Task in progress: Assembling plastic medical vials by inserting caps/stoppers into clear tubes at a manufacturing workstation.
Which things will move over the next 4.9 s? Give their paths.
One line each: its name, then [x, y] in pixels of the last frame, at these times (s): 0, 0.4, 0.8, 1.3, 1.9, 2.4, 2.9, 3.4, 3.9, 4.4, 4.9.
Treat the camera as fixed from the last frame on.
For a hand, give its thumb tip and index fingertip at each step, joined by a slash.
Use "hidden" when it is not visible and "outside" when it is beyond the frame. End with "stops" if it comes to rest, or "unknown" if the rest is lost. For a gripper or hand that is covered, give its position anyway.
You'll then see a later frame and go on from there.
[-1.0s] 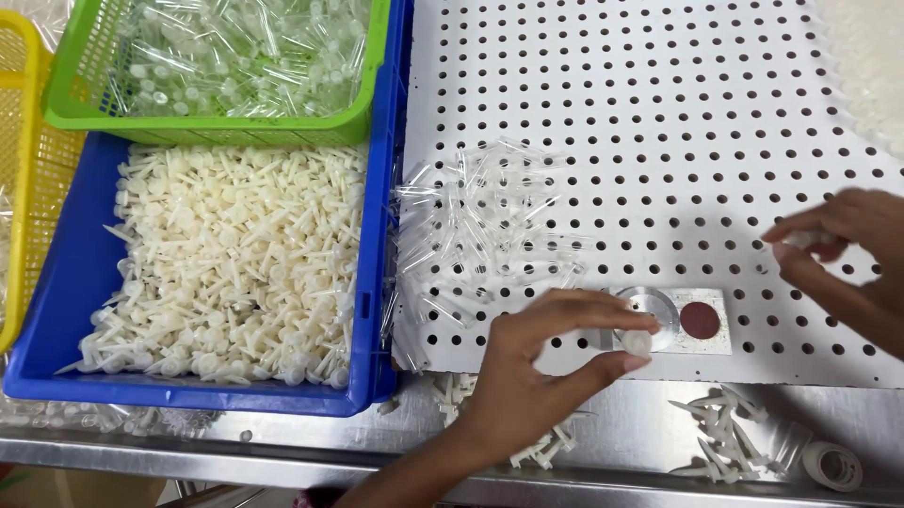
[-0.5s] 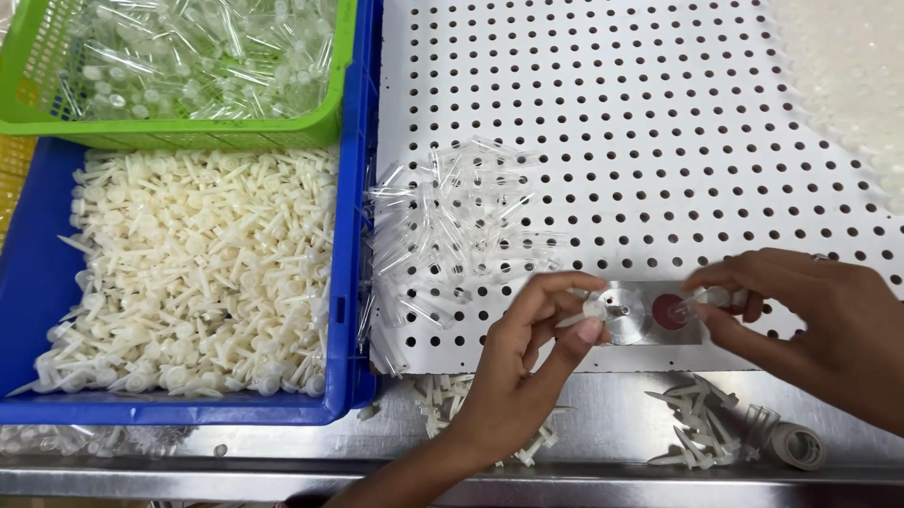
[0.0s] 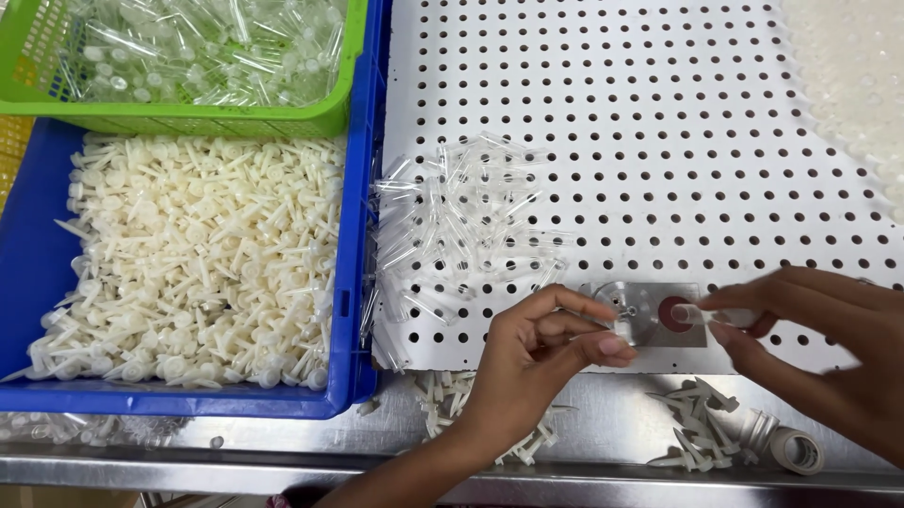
white plastic stopper: [621, 330] [631, 358] [626, 337] outside outside hidden hidden hidden hidden hidden hidden
clear plastic tube: [710, 315] [680, 355] [673, 338] outside [897, 122] hidden hidden hidden hidden hidden hidden
white plastic stopper: hidden hidden hidden hidden hidden [628, 420] [618, 346] [613, 353] [614, 328] [626, 340] [623, 344]
clear plastic tube: hidden hidden hidden hidden hidden [546, 236] [766, 212] [731, 281] [704, 302] [699, 337] [667, 345]
left hand: [604, 335]/[611, 318] [611, 356]/[625, 348] [616, 352]/[620, 332] [583, 442]/[606, 422] [566, 454]/[602, 430] [631, 417]/[638, 410] [615, 368]/[600, 335] [597, 342]/[619, 350] [597, 327]/[614, 318] [604, 342]/[620, 329] [607, 353]/[623, 345]
right hand: [698, 345]/[690, 313] [710, 372]/[695, 342] [685, 352]/[673, 320] outside [870, 117]/[887, 131] [553, 247]/[549, 223] [740, 233]/[752, 221] [766, 304]/[766, 276] [694, 319]/[694, 287] [725, 369]/[708, 332] [684, 366]/[672, 336]

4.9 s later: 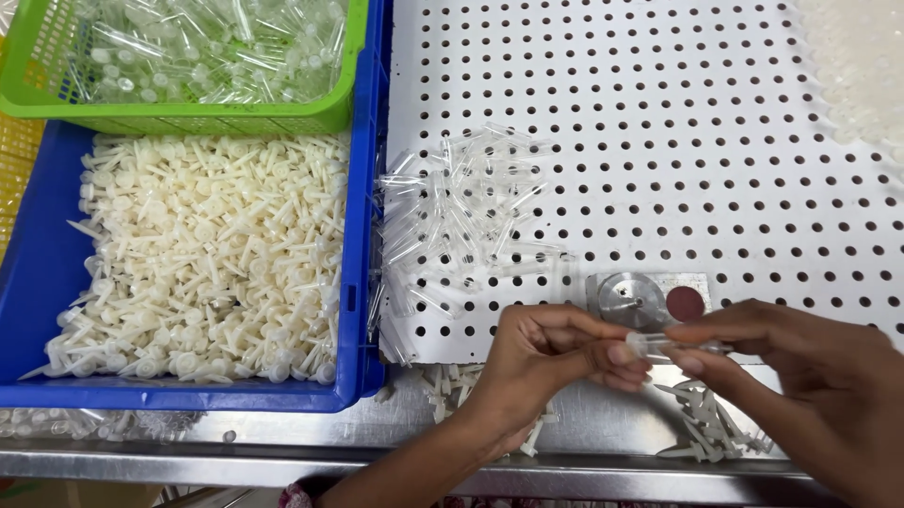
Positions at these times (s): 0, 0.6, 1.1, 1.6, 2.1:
white plastic stopper: [636, 344] [892, 170] [869, 98] hidden hidden
clear plastic tube: [681, 346] [846, 175] [852, 103] hidden hidden
left hand: [619, 354]/[635, 345] [652, 428]/[655, 367] [569, 451]/[589, 439] [602, 455]/[597, 432] [632, 401]/[643, 362]
right hand: [698, 368]/[686, 336] [903, 200]/[892, 207] [812, 135]/[827, 118] [549, 110]/[563, 97] unknown

